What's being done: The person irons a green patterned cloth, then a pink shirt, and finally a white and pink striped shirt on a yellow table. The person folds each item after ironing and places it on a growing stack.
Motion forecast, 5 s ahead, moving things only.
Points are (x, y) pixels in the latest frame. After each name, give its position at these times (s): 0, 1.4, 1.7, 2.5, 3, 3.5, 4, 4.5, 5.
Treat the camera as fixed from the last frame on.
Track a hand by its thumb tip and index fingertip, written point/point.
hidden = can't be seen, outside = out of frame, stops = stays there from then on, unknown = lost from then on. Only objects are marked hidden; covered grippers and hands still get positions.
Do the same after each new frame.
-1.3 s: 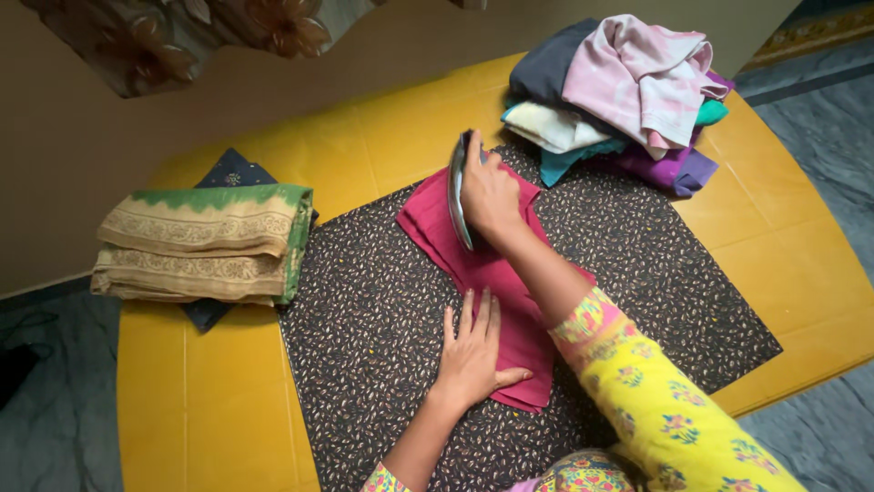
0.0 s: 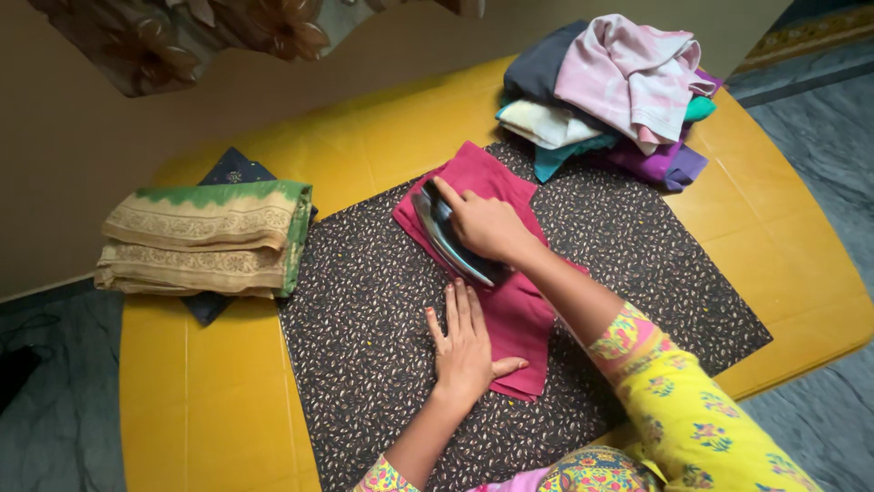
black and chrome clothes iron: (451, 239) (479, 180) (482, 172) (476, 263) (443, 219) (532, 276) (491, 177) (501, 204) (542, 345)
left hand: (525, 366)/(464, 289) (527, 365)/(469, 289) (525, 366)/(465, 290) (523, 365)/(461, 290) (521, 363)/(464, 289) (521, 362)/(466, 289) (527, 364)/(468, 290) (522, 358)/(462, 287) (509, 385)/(464, 350)
right hand: (454, 220)/(438, 174) (487, 154)/(487, 115) (486, 144)/(481, 110) (471, 243)/(457, 197) (453, 195)/(437, 156) (547, 256)/(538, 205) (501, 146)/(502, 112) (503, 180)/(490, 139) (543, 329)/(522, 281)

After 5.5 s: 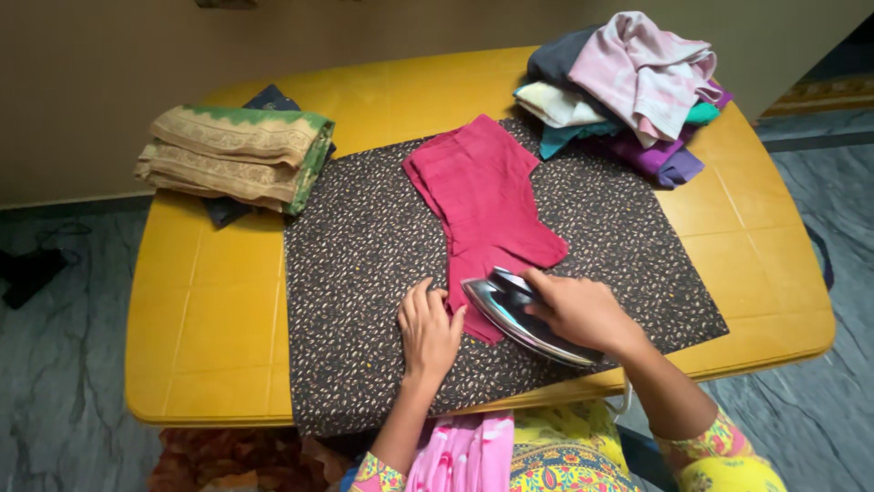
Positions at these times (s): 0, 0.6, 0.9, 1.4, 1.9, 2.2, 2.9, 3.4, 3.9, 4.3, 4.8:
black and chrome clothes iron: (527, 320) (720, 262) (725, 248) (731, 248) (787, 220) (790, 230) (803, 236) (798, 219) stops
dark pink blouse: (486, 221) (495, 167) (480, 160) (303, 129) (223, 127) (233, 136) stops
white and pink tie-dye shirt: (643, 72) (643, 72) (643, 72) (643, 72) (643, 72) (643, 72) (654, 52) (595, 144) (490, 228) (493, 249) (573, 277)
left hand: (465, 308)/(442, 294) (474, 151)/(435, 127) (501, 210)/(494, 177) (205, 103)/(247, 69) (314, 111)/(268, 94) (489, 145)/(479, 102) (638, 63)/(636, 56) (554, 108)/(571, 93) (454, 191)/(445, 178) (527, 333)/(551, 282) (421, 263)/(436, 251)
right hand: (528, 309)/(524, 276) (749, 277)/(771, 271) (752, 272)/(775, 267) (759, 273)/(783, 265) (816, 232)/(830, 233) (819, 238)/(820, 241) (791, 262)/(837, 265) (781, 282)/outside (551, 259)/(559, 254) (572, 323)/(566, 311) (786, 211)/(783, 224)

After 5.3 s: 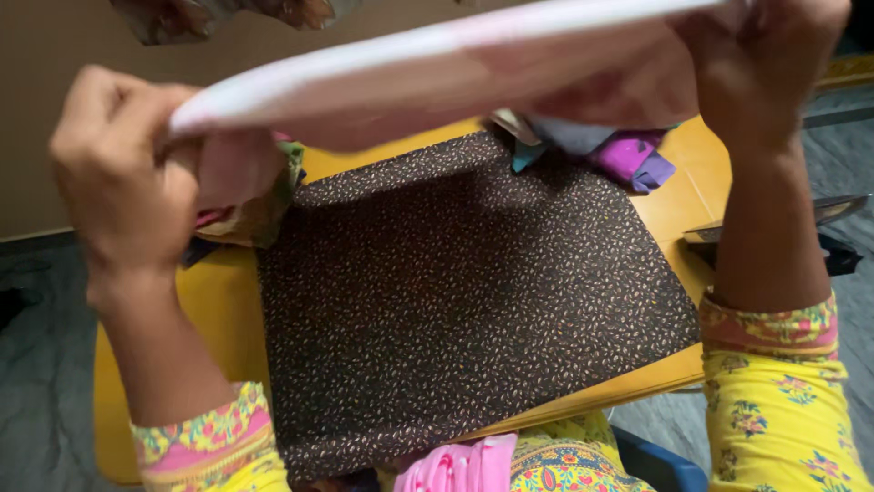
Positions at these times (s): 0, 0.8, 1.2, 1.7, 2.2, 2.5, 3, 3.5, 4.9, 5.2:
black and chrome clothes iron: (825, 232) (825, 232) (825, 232) (825, 232) (825, 232) (825, 232) (825, 232) (785, 253) (415, 256) (423, 262)
white and pink tie-dye shirt: (451, 75) (455, 264) (466, 289) (462, 286) (464, 279) (464, 279) (455, 288) stops
left hand: (184, 141)/(196, 121) (330, 395)/(346, 369) (337, 411)/(329, 396) (276, 278)/(267, 280) (267, 282)/(241, 292) (352, 281)/(334, 255) (387, 330)/(366, 309) (440, 367)/(430, 348) (467, 349)/(421, 295) (469, 350)/(422, 294)
right hand: (666, 29)/(701, 7) (634, 289)/(625, 277) (657, 327)/(644, 319) (617, 210)/(650, 200) (638, 183)/(648, 185) (528, 240)/(532, 235) (865, 295)/(846, 309) (823, 261)/(803, 273) (415, 236)/(422, 206) (421, 234)/(430, 205)

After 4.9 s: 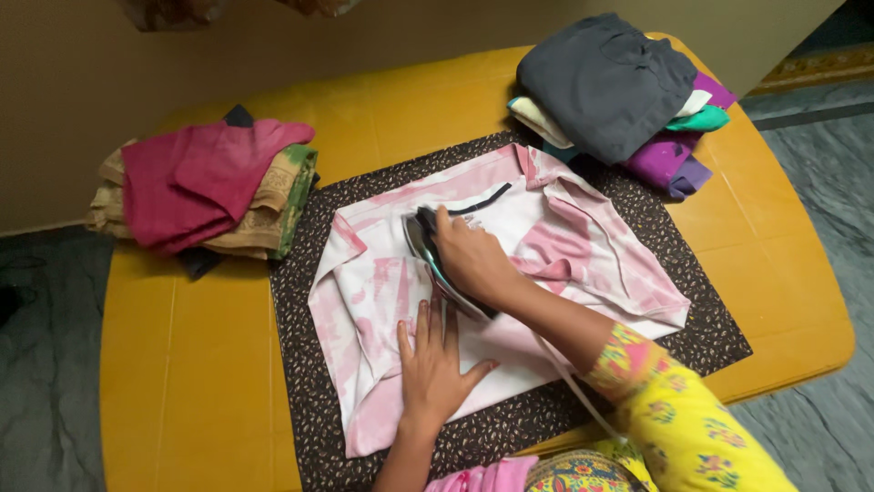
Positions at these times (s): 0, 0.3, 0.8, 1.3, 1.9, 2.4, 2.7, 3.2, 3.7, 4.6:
black and chrome clothes iron: (442, 267) (451, 272) (529, 338) (497, 233) (540, 347) (457, 261) (471, 274) (689, 334) (840, 244) outside
white and pink tie-dye shirt: (485, 321) (485, 321) (485, 321) (485, 321) (485, 321) (485, 321) (485, 321) (485, 321) (485, 321) (506, 299)
left hand: (496, 362)/(446, 305) (499, 363)/(446, 304) (500, 371)/(439, 303) (502, 368)/(442, 302) (503, 371)/(441, 302) (503, 370)/(441, 303) (504, 371)/(440, 302) (454, 372)/(404, 317) (347, 411)/(307, 396) (368, 433)/(340, 428)
right hand: (439, 242)/(446, 210) (445, 240)/(455, 209) (527, 301)/(543, 273) (498, 194)/(513, 186) (526, 314)/(534, 286) (460, 235)/(465, 213) (469, 243)/(475, 221) (676, 309)/(673, 284) (836, 236)/(849, 243) (658, 331)/(689, 312)

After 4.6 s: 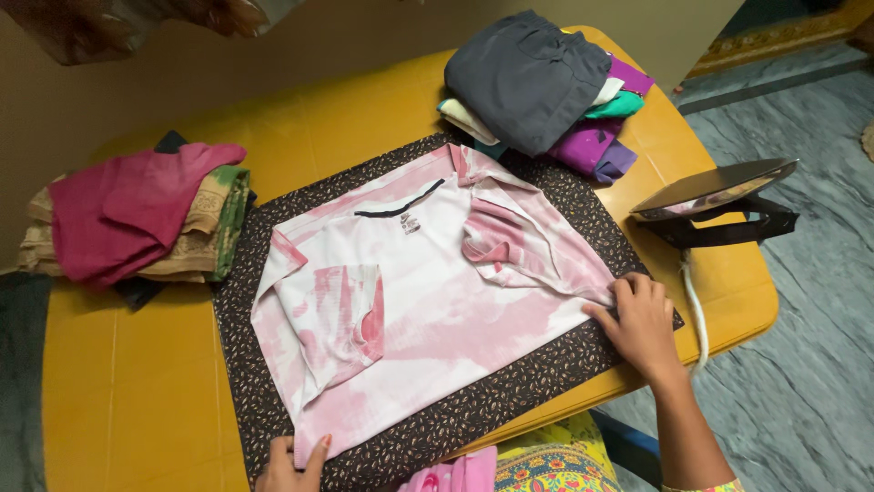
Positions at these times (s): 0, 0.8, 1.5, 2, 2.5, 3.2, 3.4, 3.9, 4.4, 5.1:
black and chrome clothes iron: (713, 208) (713, 208) (713, 208) (713, 208) (713, 208) (713, 208) (713, 208) (713, 208) (689, 205) (450, 284)
white and pink tie-dye shirt: (426, 295) (398, 265) (441, 349) (422, 324) (473, 391) (360, 141) (387, 245) (423, 299) (404, 291) (404, 291)
left hand: (327, 447)/(299, 446) (88, 379)/(84, 386) (452, 332)/(421, 304) (446, 387)/(452, 365) (274, 489)/(281, 453) (193, 231)/(210, 207) (312, 348)/(330, 331) (405, 445)/(402, 416) (502, 375)/(498, 325) (466, 338)/(419, 276)
right hand: (587, 310)/(613, 288) (654, 179)/(675, 158) (453, 300)/(439, 274) (438, 232)/(452, 221) (599, 192)/(630, 210) (520, 105)/(538, 108) (522, 265)/(524, 258) (634, 313)/(634, 316) (718, 201)/(713, 209) (489, 280)/(489, 251)

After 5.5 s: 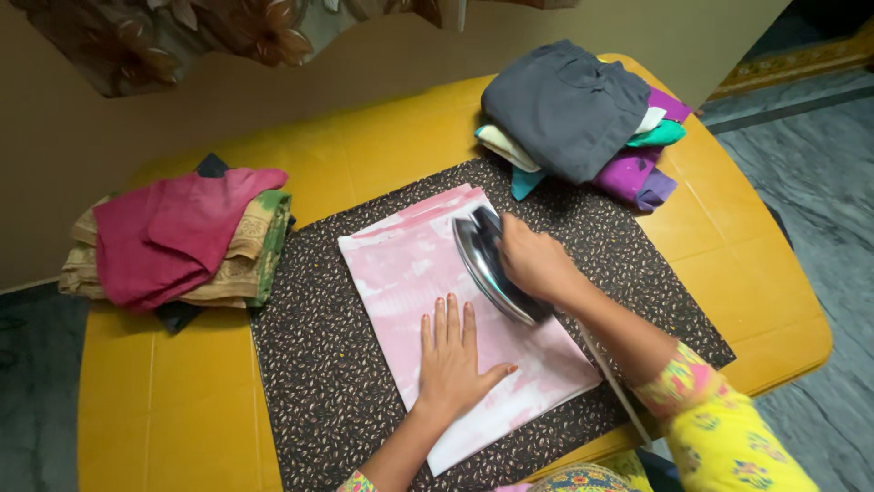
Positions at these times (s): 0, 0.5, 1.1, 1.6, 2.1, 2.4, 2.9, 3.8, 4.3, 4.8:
black and chrome clothes iron: (494, 271) (473, 253) (459, 329) (403, 263) (471, 400) (444, 373) (366, 280) (652, 239) (685, 230) (676, 214)
white and pink tie-dye shirt: (456, 312) (456, 312) (456, 312) (456, 312) (456, 312) (456, 312) (456, 312) (475, 326) (466, 278) (453, 254)
left hand: (515, 367)/(462, 301) (481, 348)/(427, 290) (450, 326)/(385, 284) (442, 321)/(382, 283) (367, 324)/(357, 270) (350, 320)/(346, 276) (399, 331)/(352, 277) (537, 434)/(526, 393) (467, 263)/(460, 263) (435, 245)/(406, 221)
right hand: (499, 243)/(508, 227) (468, 215)/(482, 198) (458, 293)/(470, 277) (400, 227)/(412, 213) (457, 352)/(462, 329) (437, 325)/(450, 309) (375, 251)/(383, 237) (652, 217)/(664, 209) (685, 220)/(698, 210) (665, 223)/(678, 223)

